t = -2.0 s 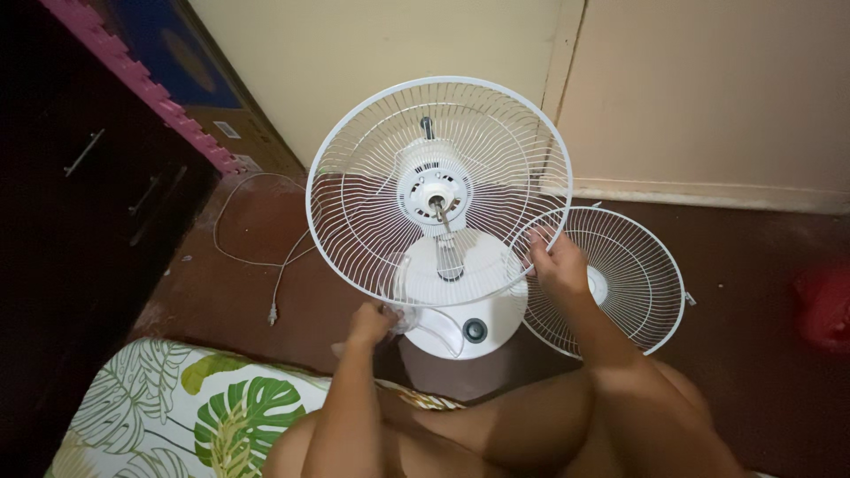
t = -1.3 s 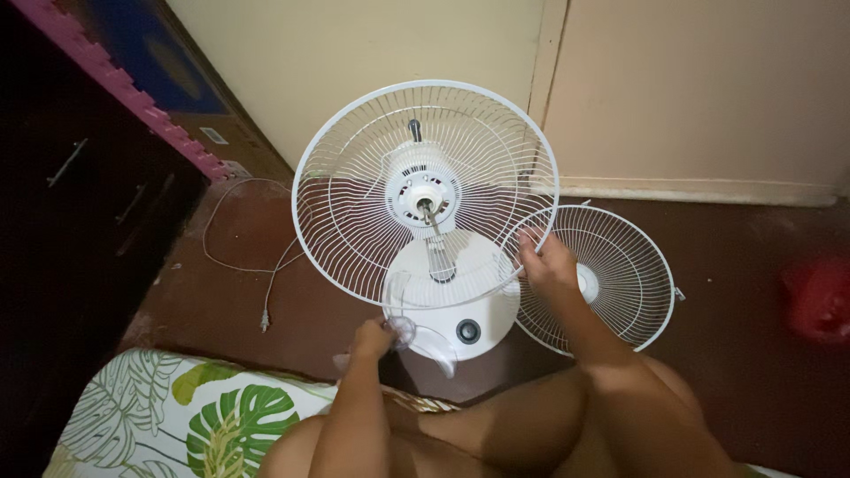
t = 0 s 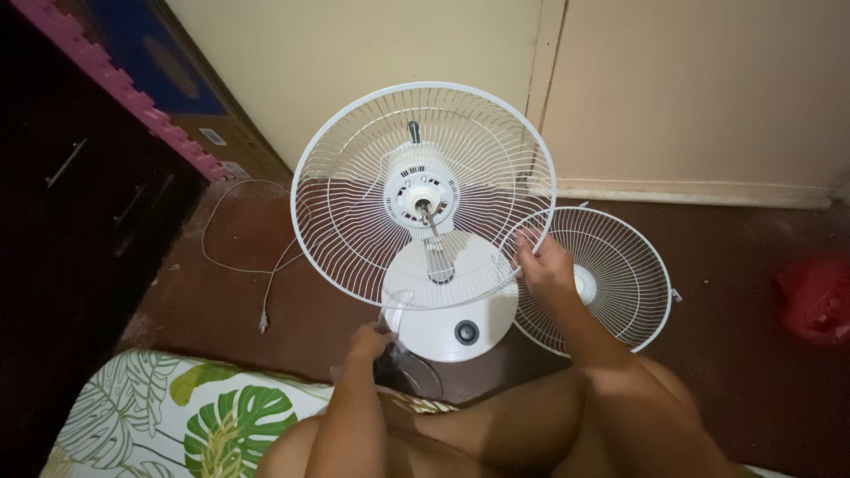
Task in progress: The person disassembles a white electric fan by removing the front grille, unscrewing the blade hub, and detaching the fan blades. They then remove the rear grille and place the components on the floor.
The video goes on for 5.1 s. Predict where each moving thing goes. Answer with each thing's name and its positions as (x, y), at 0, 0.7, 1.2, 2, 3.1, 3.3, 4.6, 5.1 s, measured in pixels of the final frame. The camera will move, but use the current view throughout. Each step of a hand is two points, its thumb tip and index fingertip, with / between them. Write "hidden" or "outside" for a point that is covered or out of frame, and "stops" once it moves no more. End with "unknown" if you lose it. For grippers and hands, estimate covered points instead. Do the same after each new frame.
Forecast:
left hand: (398, 336)/(387, 330) (388, 314)/(371, 312) (297, 276)/(339, 259) (357, 279)/(352, 254) stops
right hand: (519, 241)/(517, 238) (518, 241)/(516, 237) (518, 241)/(515, 238) (463, 243)/(467, 212) (424, 223)/(416, 193) (415, 226)/(426, 195) (440, 218)/(428, 191) (438, 215)/(414, 195)

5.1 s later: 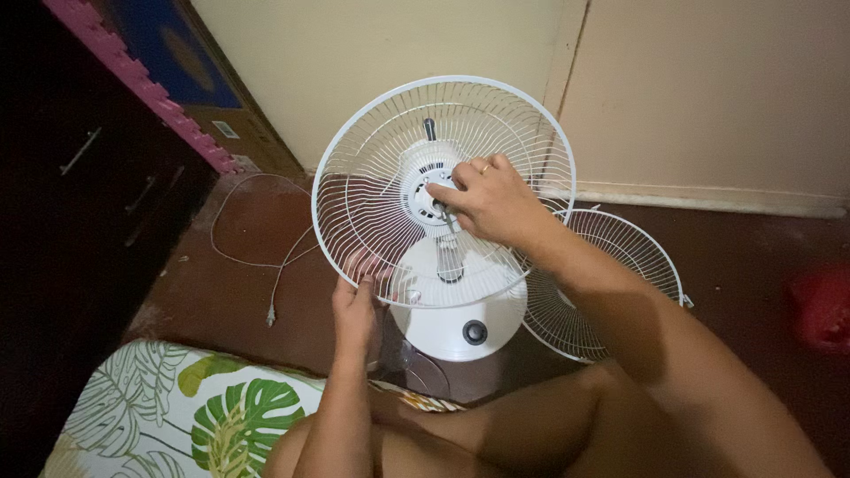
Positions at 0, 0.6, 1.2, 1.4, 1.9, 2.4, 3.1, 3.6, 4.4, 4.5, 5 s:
right hand: (454, 210)/(431, 189) (448, 221)/(433, 192) (439, 222)/(437, 179) (436, 222)/(442, 183) (446, 206)/(422, 192) (453, 214)/(429, 195) (435, 223)/(436, 183) (448, 218)/(424, 194) stops

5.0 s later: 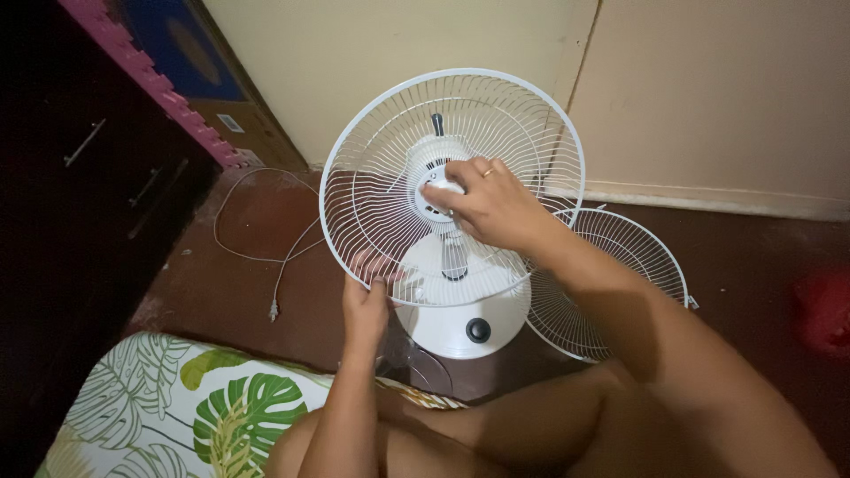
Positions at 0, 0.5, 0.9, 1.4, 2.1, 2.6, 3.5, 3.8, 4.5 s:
right hand: (453, 220)/(427, 194) (449, 218)/(433, 197) (442, 223)/(444, 176) (460, 214)/(437, 186) (461, 212)/(436, 193) (448, 222)/(450, 178) (447, 224)/(453, 181) (441, 215)/(433, 191) (445, 219)/(457, 181)

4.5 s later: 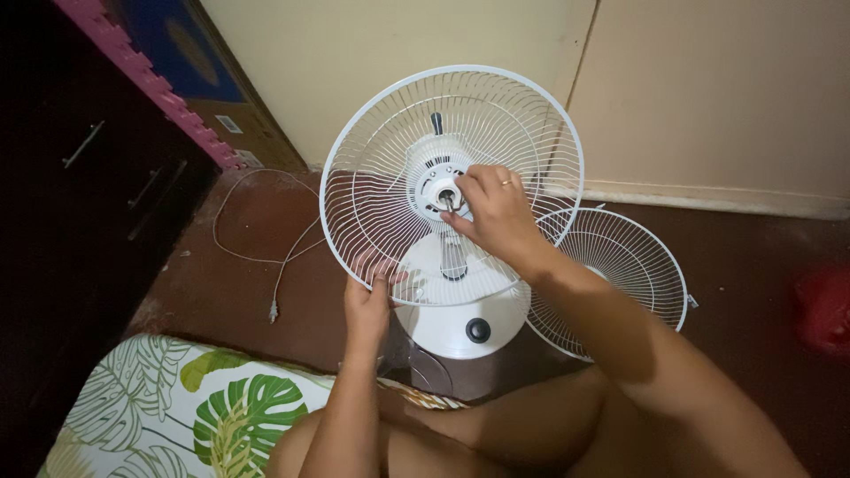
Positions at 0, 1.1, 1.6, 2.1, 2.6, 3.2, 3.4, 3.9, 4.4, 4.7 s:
right hand: (445, 219)/(457, 181) (441, 220)/(445, 183) (450, 217)/(468, 179) (439, 215)/(434, 188) (446, 224)/(462, 184) (443, 219)/(456, 175) (451, 219)/(466, 185) (432, 216)/(435, 187) (448, 222)/(464, 188) (436, 219)/(441, 184)

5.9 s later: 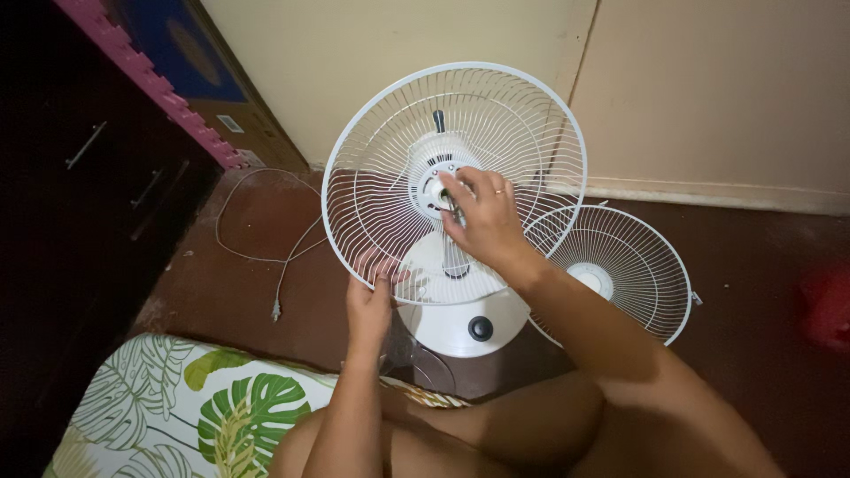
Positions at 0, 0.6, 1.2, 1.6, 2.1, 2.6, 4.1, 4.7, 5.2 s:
right hand: (445, 217)/(444, 178) (439, 217)/(450, 179) (449, 220)/(469, 183) (431, 213)/(441, 181) (442, 223)/(466, 179) (435, 210)/(437, 181) (445, 229)/(464, 186) (434, 213)/(442, 178) (439, 223)/(458, 183)

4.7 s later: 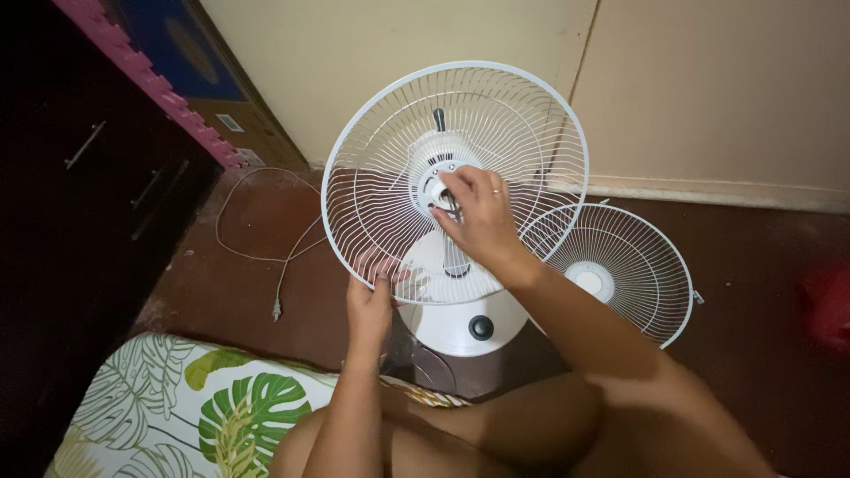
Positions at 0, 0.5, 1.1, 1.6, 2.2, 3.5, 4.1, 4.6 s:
white plastic grille lock nut: (446, 195) (446, 197) (450, 198) (458, 219) (441, 385) (449, 331) stops
right hand: (435, 213)/(442, 178) (440, 222)/(459, 182) (437, 212)/(439, 184) (443, 232)/(448, 205) (449, 397)/(426, 373) (452, 348)/(445, 331) (499, 296)/(495, 295) (556, 235)/(554, 231)

